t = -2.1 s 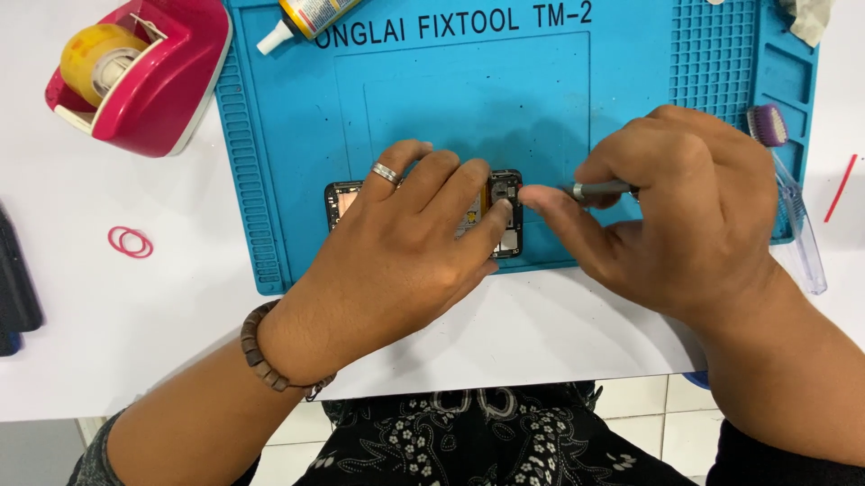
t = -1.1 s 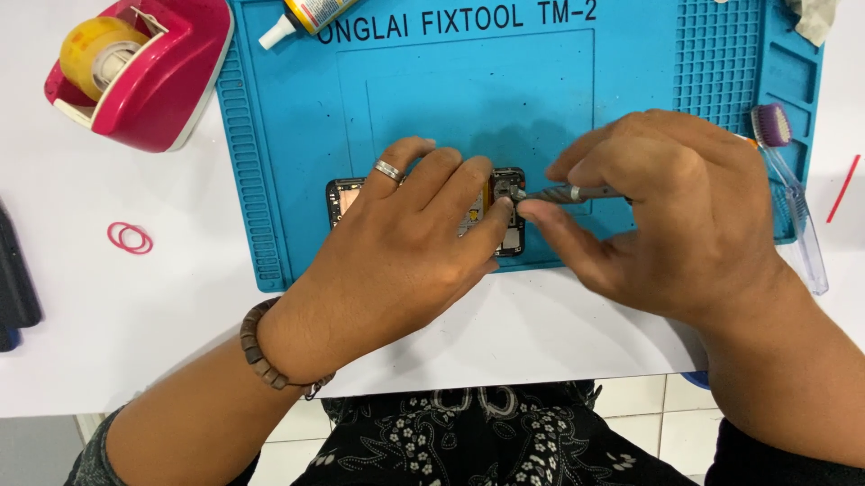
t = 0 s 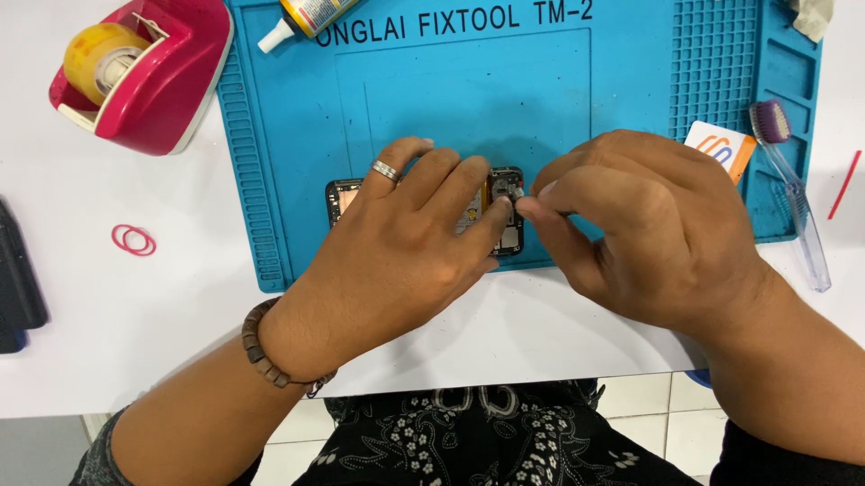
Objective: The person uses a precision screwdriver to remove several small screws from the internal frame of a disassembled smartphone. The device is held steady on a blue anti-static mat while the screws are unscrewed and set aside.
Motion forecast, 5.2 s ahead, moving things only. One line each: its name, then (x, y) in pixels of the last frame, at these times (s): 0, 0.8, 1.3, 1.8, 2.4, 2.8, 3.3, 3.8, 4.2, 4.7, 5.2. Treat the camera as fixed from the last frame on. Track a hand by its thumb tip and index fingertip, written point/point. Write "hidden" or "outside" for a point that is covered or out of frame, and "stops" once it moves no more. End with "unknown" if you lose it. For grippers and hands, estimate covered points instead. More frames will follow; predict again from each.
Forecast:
grey metal precision screwdriver: (554, 209) (548, 207) (566, 200) (563, 200) (567, 199) (580, 193) (588, 189) (577, 191) (566, 203) (589, 164) (577, 173)
left hand: (500, 245)/(493, 202) (497, 237)/(499, 200) (495, 225)/(495, 201) (493, 223)/(486, 206) (489, 217)/(484, 209) (484, 211)/(490, 205) (496, 227)/(496, 198) (484, 198)/(500, 202) (493, 200)/(509, 198) (499, 250)/(498, 195) (496, 261)/(490, 177)
right hand: (523, 194)/(561, 195) (529, 196)/(564, 196) (510, 215)/(565, 169) (549, 190)/(557, 174) (515, 208)/(575, 170) (536, 181)/(593, 159) (551, 168)/(600, 157) (546, 181)/(577, 157) (521, 199)/(563, 183) (541, 155)/(572, 155) (515, 189)/(582, 142)

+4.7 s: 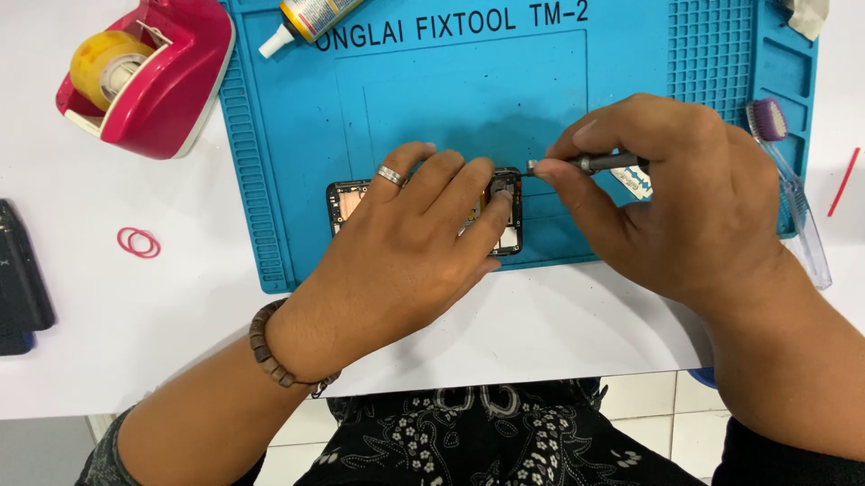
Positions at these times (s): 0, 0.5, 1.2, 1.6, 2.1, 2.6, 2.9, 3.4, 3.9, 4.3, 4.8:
grey metal precision screwdriver: (587, 163) (574, 173) (580, 198) (563, 192) (538, 219) (555, 210) (547, 216) (535, 226) (543, 239) (534, 250) (522, 214)
left hand: (499, 250)/(497, 195) (496, 261)/(488, 177) (496, 255)/(485, 200) (475, 210)/(469, 218) (482, 216)/(478, 218) (483, 220)/(466, 224) (485, 220)/(466, 221) (486, 233)/(476, 211) (469, 215)/(466, 235) stops
right hand: (539, 155)/(569, 155) (513, 189)/(578, 142) (533, 195)/(546, 192) (525, 189)/(544, 184) (504, 213)/(534, 199) (521, 207)/(538, 195) (503, 214)/(546, 186) (501, 231)/(532, 206) (511, 239)/(524, 216) (499, 248)/(530, 230) (511, 261)/(515, 259)

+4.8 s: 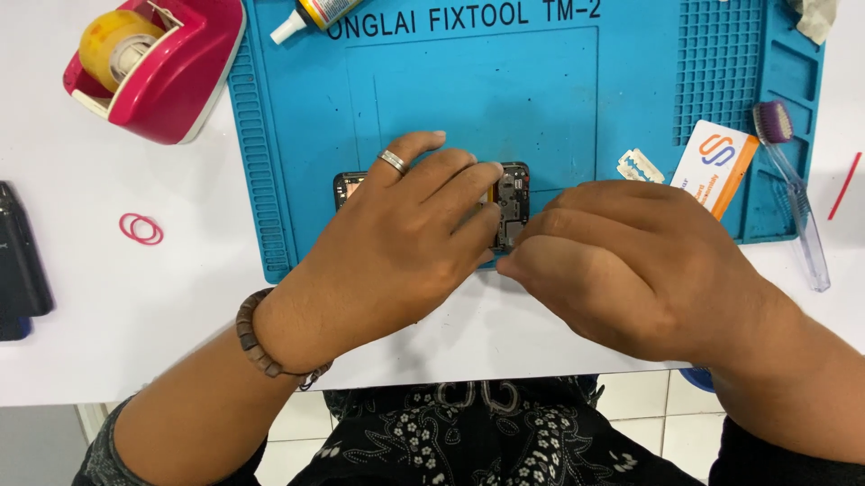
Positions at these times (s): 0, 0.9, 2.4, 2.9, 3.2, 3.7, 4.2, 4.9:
grey metal precision screwdriver: (534, 208) (514, 144) (615, 148) (588, 148) (581, 150) (553, 163) (562, 147) (569, 143)
left hand: (482, 213)/(474, 223) (352, 135)/(362, 170) (463, 172)/(466, 184) (489, 243)/(472, 183) (489, 262)/(475, 180) (489, 257)/(480, 171) (493, 267)/(483, 169) (490, 267)/(486, 169)
right hand: (523, 255)/(527, 252) (498, 151)/(540, 127) (576, 152)/(676, 116) (559, 140)/(619, 100) (552, 137)/(599, 104) (515, 163)/(547, 123) (552, 141)/(567, 99) (512, 148)/(582, 100)

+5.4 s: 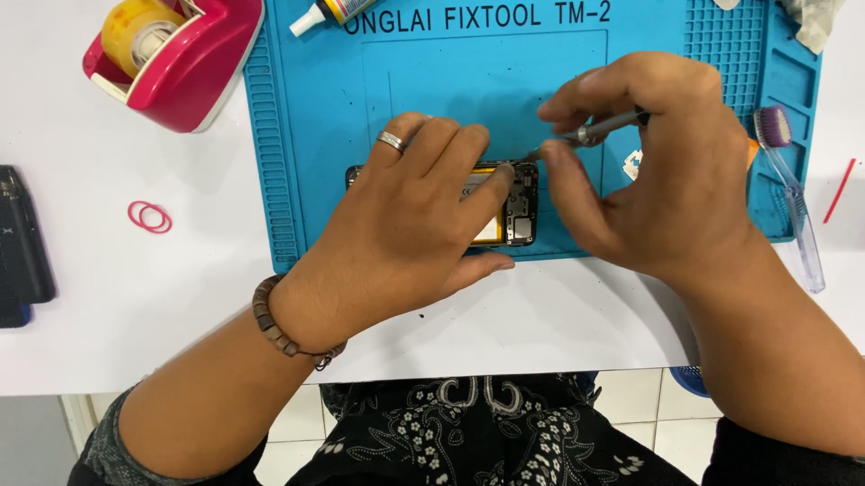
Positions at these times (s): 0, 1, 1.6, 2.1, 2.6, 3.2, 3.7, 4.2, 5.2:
right hand: (555, 135)/(594, 96) (528, 136)/(592, 114) (532, 143)/(567, 122) (570, 141)/(564, 129) (541, 128)/(593, 123) (523, 144)/(600, 109) (522, 146)/(598, 113) (521, 147)/(600, 112) (526, 138)/(598, 98)

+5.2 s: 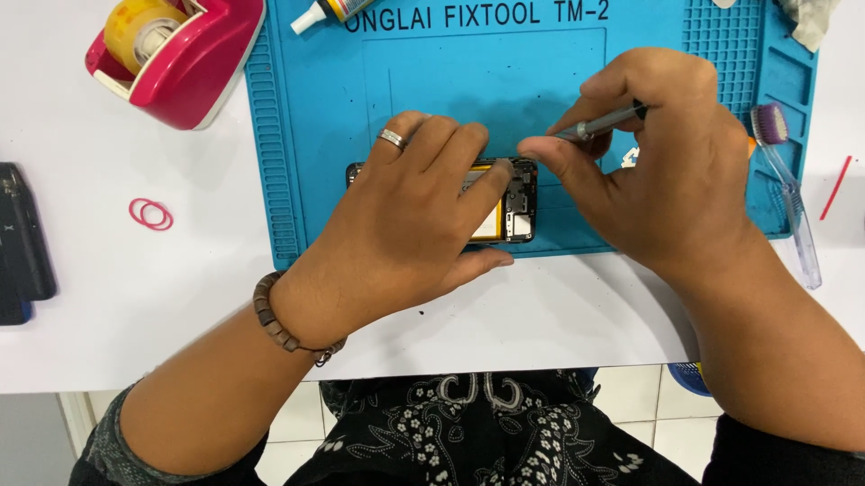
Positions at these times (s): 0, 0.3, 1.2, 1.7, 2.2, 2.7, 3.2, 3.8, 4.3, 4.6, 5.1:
right hand: (526, 134)/(597, 94) (538, 128)/(589, 106) (555, 126)/(575, 121) (550, 129)/(570, 133) (567, 139)/(580, 123) (548, 138)/(599, 110) (518, 163)/(599, 114) (549, 144)/(595, 121) (519, 162)/(574, 135) (525, 143)/(569, 143) (534, 142)/(581, 131)

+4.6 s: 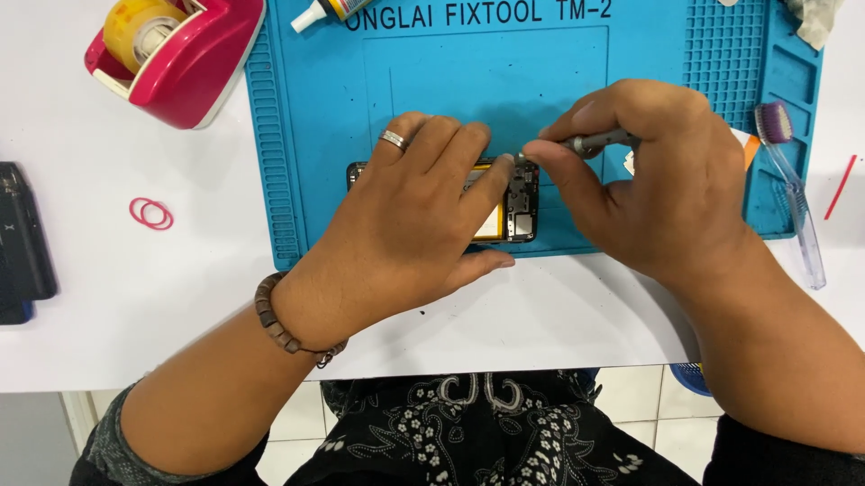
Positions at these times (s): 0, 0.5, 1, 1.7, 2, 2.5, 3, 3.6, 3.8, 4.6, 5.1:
grey metal precision screwdriver: (578, 144) (581, 139) (579, 141) (582, 139) (580, 141) (578, 144) (582, 140) (583, 140) (580, 141) (685, 36) outside
right hand: (526, 141)/(570, 141) (535, 140)/(583, 129) (535, 143)/(586, 122) (513, 172)/(602, 105) (526, 150)/(607, 112) (523, 151)/(587, 132) (522, 153)/(608, 114) (521, 160)/(605, 110) (547, 135)/(589, 121) (660, 17)/(740, 11) outside

